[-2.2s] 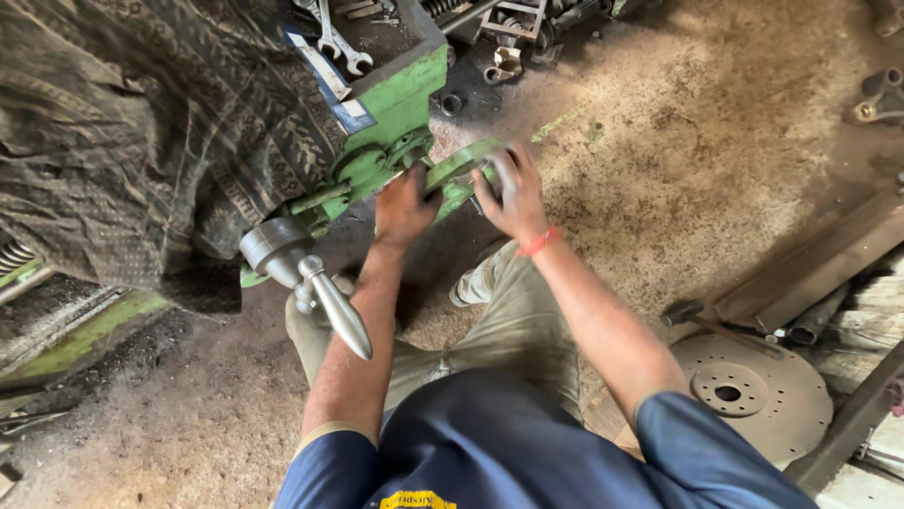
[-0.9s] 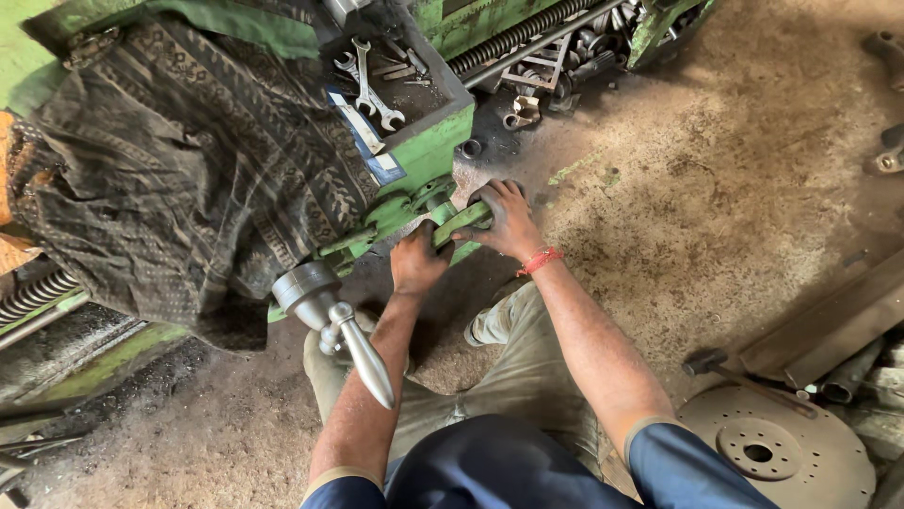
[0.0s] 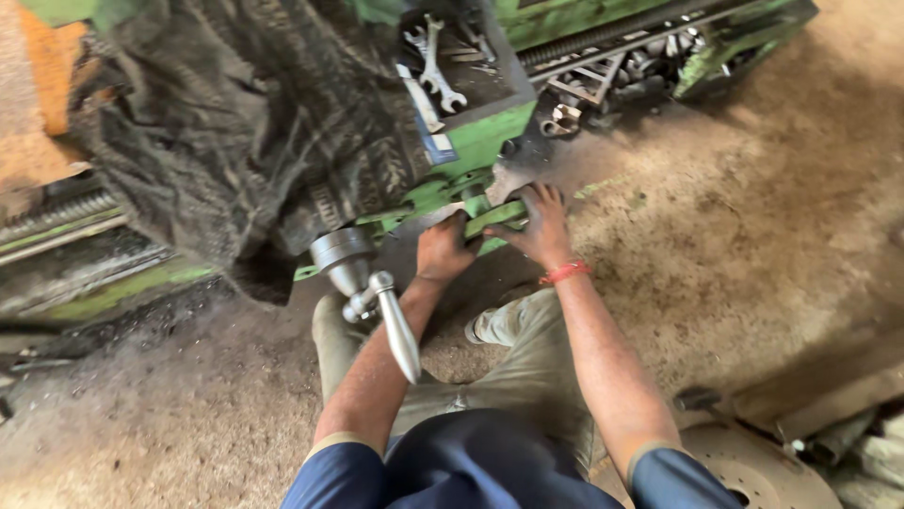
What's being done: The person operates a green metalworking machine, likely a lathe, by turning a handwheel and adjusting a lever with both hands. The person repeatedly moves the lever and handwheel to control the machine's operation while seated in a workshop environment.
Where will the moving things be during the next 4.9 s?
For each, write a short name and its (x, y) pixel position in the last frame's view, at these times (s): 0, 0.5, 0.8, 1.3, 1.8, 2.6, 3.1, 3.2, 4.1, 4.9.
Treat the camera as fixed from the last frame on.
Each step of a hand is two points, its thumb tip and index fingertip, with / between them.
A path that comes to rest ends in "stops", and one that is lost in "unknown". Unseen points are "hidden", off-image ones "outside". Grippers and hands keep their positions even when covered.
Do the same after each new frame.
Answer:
left hand: (483, 237)/(467, 220) (477, 238)/(463, 222) (473, 236)/(460, 224) (470, 236)/(456, 225) (469, 238)/(453, 225) (465, 240)/(451, 226) stops
right hand: (486, 231)/(512, 201) (478, 235)/(509, 200) (476, 236)/(506, 201) (473, 236)/(504, 200) (470, 238)/(503, 201) (469, 239)/(501, 201) stops

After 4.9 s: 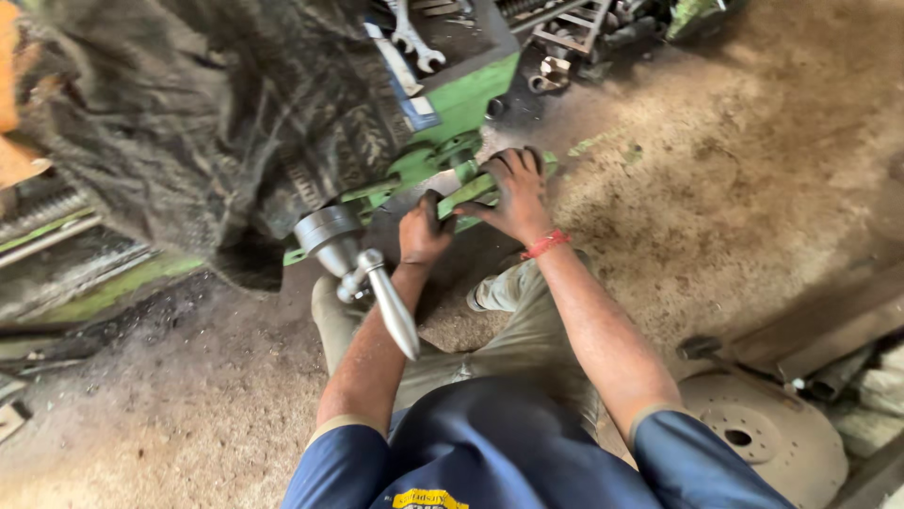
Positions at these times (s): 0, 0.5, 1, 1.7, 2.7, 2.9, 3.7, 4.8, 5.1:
right hand: (455, 211)/(486, 168) (455, 213)/(487, 172) (453, 216)/(486, 172) (452, 218)/(487, 175) (448, 221)/(484, 176) (448, 222)/(485, 178) (448, 224)/(479, 180) (446, 229)/(474, 183) (443, 231)/(474, 180)

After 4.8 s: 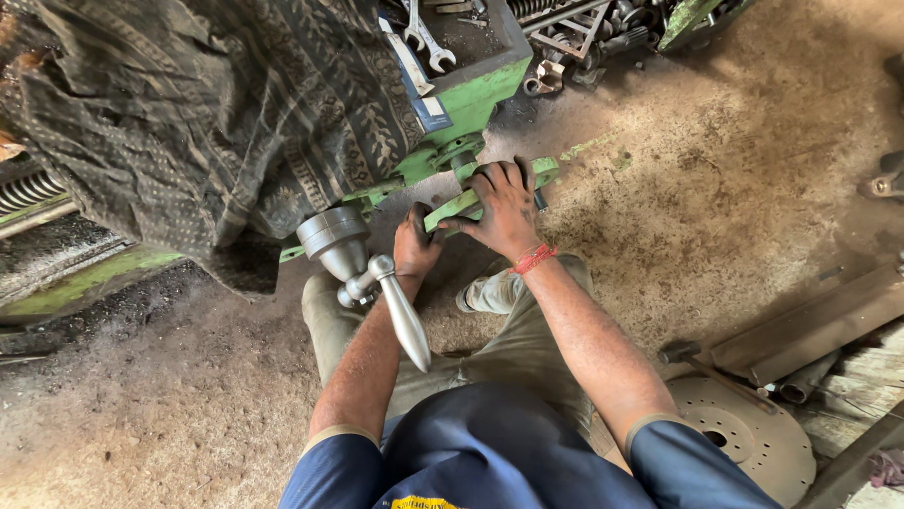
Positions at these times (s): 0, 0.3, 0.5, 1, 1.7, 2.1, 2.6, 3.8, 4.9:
left hand: (444, 227)/(430, 213) (441, 228)/(429, 214) (441, 228)/(429, 214) (440, 230)/(428, 213) (440, 229)/(428, 214) (440, 228)/(428, 213) (441, 229)/(428, 215) (439, 228)/(425, 213) (453, 213)/(444, 194)
right hand: (441, 230)/(472, 184) (439, 232)/(471, 181) (439, 230)/(471, 181) (438, 231)/(469, 182) (436, 233)/(468, 186) (434, 234)/(466, 189) (433, 236)/(465, 190) (430, 236)/(457, 192) (419, 222)/(440, 163)

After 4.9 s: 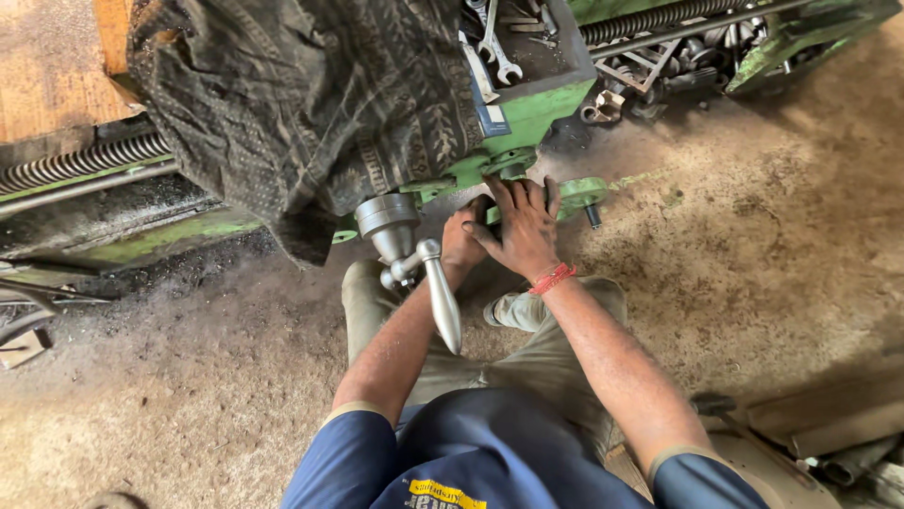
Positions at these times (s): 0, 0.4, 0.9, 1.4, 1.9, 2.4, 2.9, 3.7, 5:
green metal handwheel: (541, 202) (535, 202) (523, 202) (520, 203) (518, 206) (516, 211) (519, 224) (533, 247) (523, 233)
left hand: (495, 225)/(490, 205) (488, 226)/(483, 205) (488, 223)/(477, 211) (485, 223)/(473, 208) (465, 249)/(431, 214) (453, 305)/(453, 293) (346, 498)/(343, 493) (431, 505)/(430, 505) (370, 381)/(383, 381)
right hand: (463, 226)/(491, 173) (466, 231)/(486, 190) (509, 217)/(537, 175) (499, 219)/(537, 182) (496, 220)/(534, 179) (486, 226)/(529, 187) (486, 249)/(525, 216) (517, 280)/(542, 238) (496, 263)/(528, 227)

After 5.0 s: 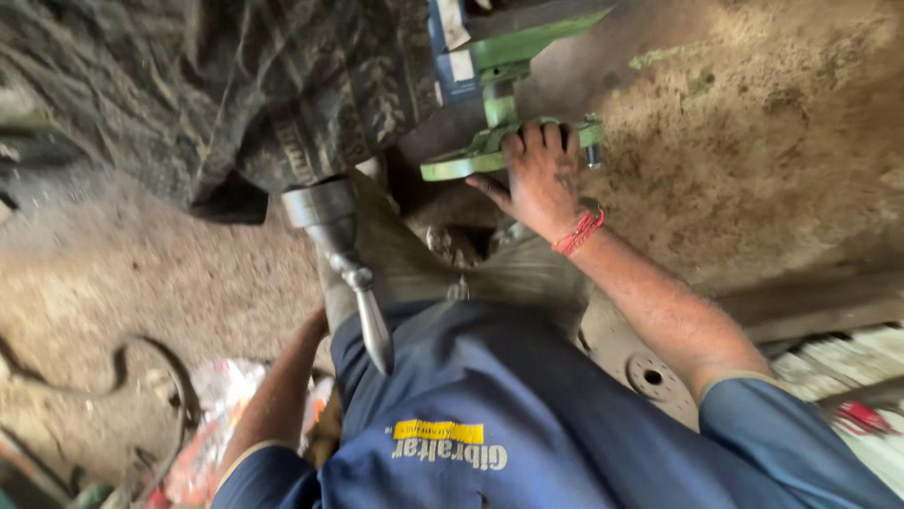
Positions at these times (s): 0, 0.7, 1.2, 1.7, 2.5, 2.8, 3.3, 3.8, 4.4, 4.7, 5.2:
green metal handwheel: (506, 151) (514, 107) (515, 119) (511, 125) (519, 130) stops
left hand: (348, 265)/(361, 264) (456, 135)/(453, 89) (465, 135)/(473, 105) (480, 138)/(468, 111) (478, 147)/(466, 117) stops
right hand: (472, 184)/(512, 144) (461, 125)/(502, 86) (461, 148)/(492, 111) (481, 153)/(513, 97) (476, 157)/(516, 112) (474, 157)/(517, 114) (470, 157)/(515, 112) (470, 158)/(511, 111) stops

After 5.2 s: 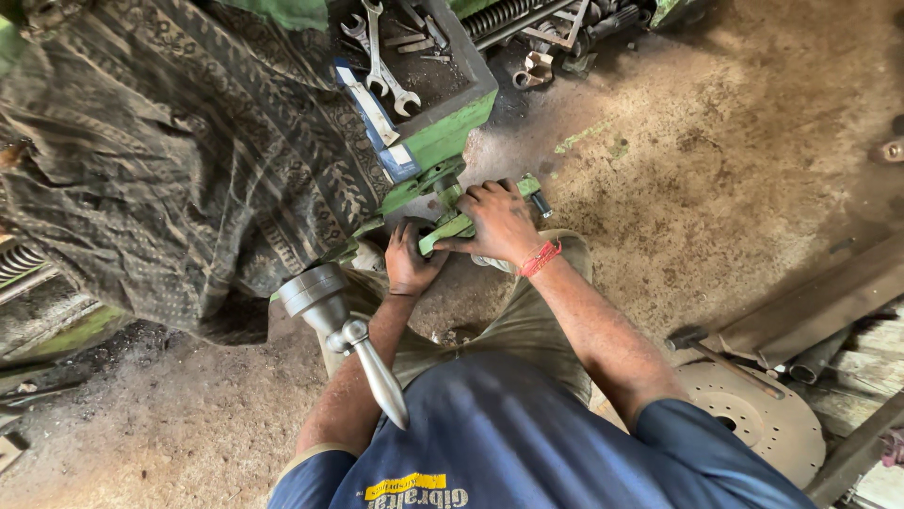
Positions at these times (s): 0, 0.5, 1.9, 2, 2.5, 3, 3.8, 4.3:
left hand: (444, 245)/(429, 226) (445, 245)/(427, 227) (449, 245)/(427, 225) (451, 244)/(426, 222) (455, 239)/(436, 223) (455, 237)/(435, 222) (481, 230)/(457, 205) (470, 229)/(455, 207)
right hand: (441, 252)/(463, 207) (440, 251)/(463, 209) (440, 251)/(459, 204) (442, 248)/(462, 203) (454, 238)/(468, 203) (476, 222)/(496, 188) stops

